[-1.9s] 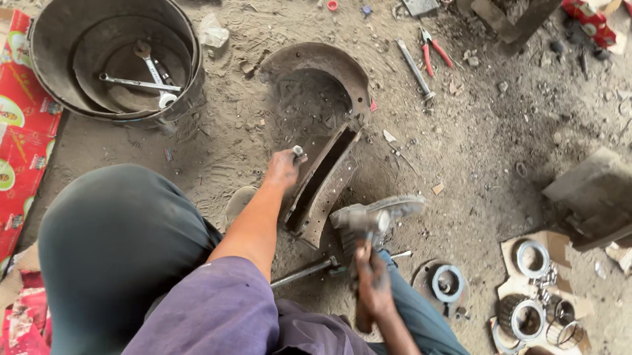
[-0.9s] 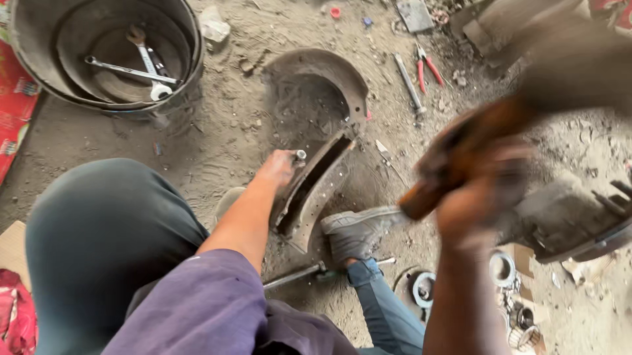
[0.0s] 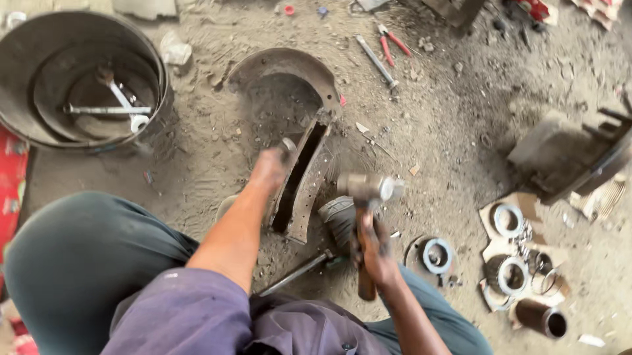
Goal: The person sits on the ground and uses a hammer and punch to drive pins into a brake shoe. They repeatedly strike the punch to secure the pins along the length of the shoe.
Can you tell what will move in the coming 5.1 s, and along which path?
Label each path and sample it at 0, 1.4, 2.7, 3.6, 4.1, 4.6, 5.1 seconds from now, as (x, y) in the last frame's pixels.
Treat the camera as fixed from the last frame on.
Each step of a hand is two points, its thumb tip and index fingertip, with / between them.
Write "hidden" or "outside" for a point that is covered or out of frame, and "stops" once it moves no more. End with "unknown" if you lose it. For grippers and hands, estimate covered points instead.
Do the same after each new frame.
wooden-handled hammer: (365, 219) (387, 234) (353, 200) (371, 241) stops
steel punch: (286, 148) (318, 180) (320, 177) (318, 155) (311, 161) stops
left hand: (280, 152)/(284, 150) (308, 182)/(319, 173) (319, 172)/(325, 163) (320, 161)/(319, 161) (312, 166)/(316, 161) stops
right hand: (366, 218)/(356, 230) (388, 233)/(376, 238) (351, 197)/(353, 200) (367, 236)/(362, 250) stops

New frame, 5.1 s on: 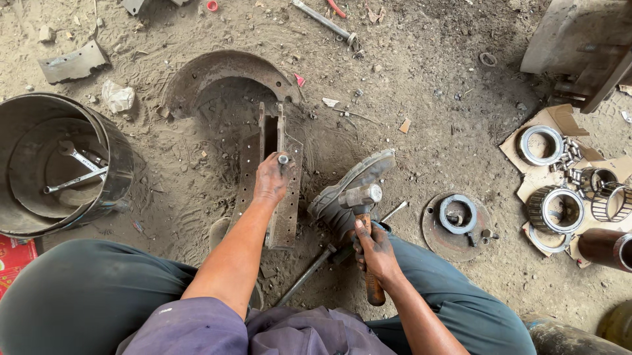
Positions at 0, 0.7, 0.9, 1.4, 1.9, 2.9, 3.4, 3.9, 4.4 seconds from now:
wooden-handled hammer: (365, 228) (364, 232) (364, 231) (472, 171) (364, 193) (377, 228) (377, 228) (509, 166) (376, 209)
steel punch: (282, 162) (314, 197) (313, 198) (314, 163) (315, 163) (315, 186) (319, 183) (316, 151) (316, 152)
left hand: (286, 158)/(290, 154) (301, 203)/(314, 180) (302, 198)/(315, 182) (310, 160)/(312, 164) (317, 161)/(314, 159) (309, 187)/(317, 167) (314, 179)/(318, 163) (311, 158)/(311, 153) (312, 154)/(314, 147)
right hand: (357, 222)/(357, 238) (354, 228)/(359, 240) (354, 230)/(357, 240) (497, 178)/(473, 170) (363, 189)/(361, 203) (376, 224)/(372, 238) (376, 223)/(372, 238) (524, 179)/(475, 161) (373, 202)/(369, 212)

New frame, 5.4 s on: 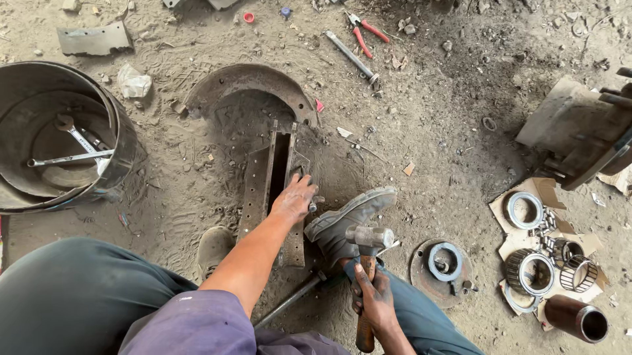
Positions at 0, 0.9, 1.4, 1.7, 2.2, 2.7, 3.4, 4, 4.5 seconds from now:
wooden-handled hammer: (367, 271) (364, 238) (370, 283) (362, 274) (375, 280) (388, 293) (392, 303) (380, 291) (358, 282)
steel punch: (311, 206) (311, 184) (290, 172) (255, 184) (266, 215) (279, 217) (315, 211) (272, 133) (215, 192)
left hand: (298, 203)/(315, 185) (310, 185)/(314, 172) (312, 174)/(304, 171) (261, 192)/(242, 210) (269, 226)/(260, 222) (283, 233)/(273, 227) (323, 202)/(328, 212) (294, 132)/(287, 144) (211, 205)/(205, 199)
right hand: (357, 266)/(358, 279) (354, 230)/(350, 236) (354, 277)/(359, 291) (347, 268)/(351, 275) (364, 271)/(369, 275) (375, 284)/(375, 287) (381, 295)/(384, 304) (368, 281)/(371, 290) (342, 279)/(346, 283)

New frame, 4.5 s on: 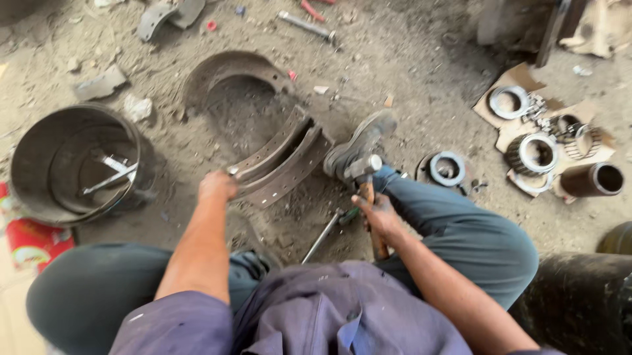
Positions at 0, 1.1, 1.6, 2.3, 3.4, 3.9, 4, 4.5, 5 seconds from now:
wooden-handled hammer: (368, 197) (384, 194) (374, 200) (374, 201) (375, 204) (392, 47) (326, 141) (380, 196) (375, 209)
steel punch: (231, 174) (257, 184) (276, 199) (266, 156) (293, 155) (311, 153) (311, 154) (296, 146) (295, 158)
rusty double-ribbed brake shoe: (281, 163) (267, 152) (269, 152) (259, 149) stops
left hand: (232, 184)/(226, 182) (264, 193)/(258, 195) (277, 204)/(275, 200) (272, 133)/(273, 149) (299, 138)/(302, 146) (321, 150)/(312, 153) (320, 150)/(309, 150) (304, 134)/(300, 147) (301, 141)/(300, 158)
right hand: (353, 198)/(359, 204) (370, 192)/(376, 199) (358, 199)/(364, 205) (360, 200)/(365, 207) (368, 202)/(371, 211) (370, 81)/(359, 82) (312, 140)/(322, 147) (363, 194)/(367, 195) (354, 205)/(358, 203)

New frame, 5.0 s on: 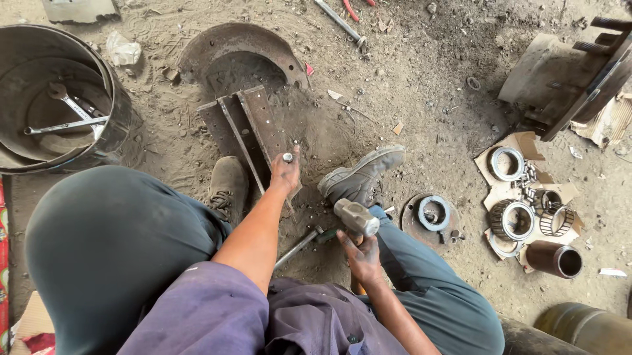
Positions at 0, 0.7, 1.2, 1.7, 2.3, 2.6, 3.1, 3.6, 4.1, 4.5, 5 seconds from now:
wooden-handled hammer: (357, 243) (357, 239) (485, 96) (380, 205) (362, 230) (360, 226) (347, 217) (352, 231) (345, 228) (346, 230) (359, 232)
steel punch: (287, 160) (293, 159) (310, 165) (300, 162) (272, 197) (263, 197) (168, 184) (182, 119) (168, 124) (190, 125) (233, 156)
rusty double-ribbed brake shoe: (249, 141) (249, 141) (249, 141) (249, 141) (253, 147) (251, 150) (253, 153) (248, 158) (249, 155) (253, 149) (244, 139)
left hand: (300, 144)/(293, 160) (304, 147)/(297, 163) (320, 153)/(313, 169) (311, 154)/(305, 164) (292, 205)/(288, 192) (285, 198)/(285, 196) (185, 161)/(172, 158) (195, 110)/(177, 120) (180, 106)/(160, 123) (202, 92)/(187, 103) (271, 156)/(265, 153)
right hand: (338, 233)/(342, 230) (339, 235)/(343, 237) (533, 144)/(514, 126) (372, 196)/(371, 207) (351, 217)/(354, 222) (349, 212)/(354, 219) (337, 201)/(338, 210) (341, 215)/(344, 220) (332, 219)/(338, 222) (332, 219)/(336, 223) (348, 216)/(353, 222)

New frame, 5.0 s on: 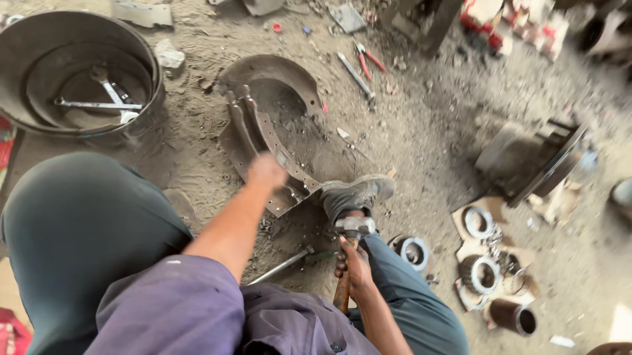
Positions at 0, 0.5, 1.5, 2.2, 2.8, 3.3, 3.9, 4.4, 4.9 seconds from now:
wooden-handled hammer: (350, 256) (427, 304) (348, 234) (318, 245) (320, 245) (321, 245) (326, 105) (315, 143) (281, 195)
steel punch: (244, 167) (271, 199) (261, 190) (240, 166) (243, 166) (247, 167) (256, 168) (255, 170) (255, 174)
left hand: (281, 174)/(275, 170) (294, 188)/(291, 188) (265, 190)/(263, 184) (249, 164)/(244, 166) (250, 168)/(247, 167) (253, 173)/(246, 170) (258, 177)/(254, 173) (258, 179)/(254, 173) (256, 181)/(253, 178)
right hand: (342, 240)/(345, 247) (423, 285)/(423, 290) (335, 225)/(340, 231) (304, 243)/(308, 245) (306, 242)/(311, 246) (306, 241)/(311, 241) (314, 110)/(302, 120) (307, 155)/(301, 153) (265, 179)/(277, 183)

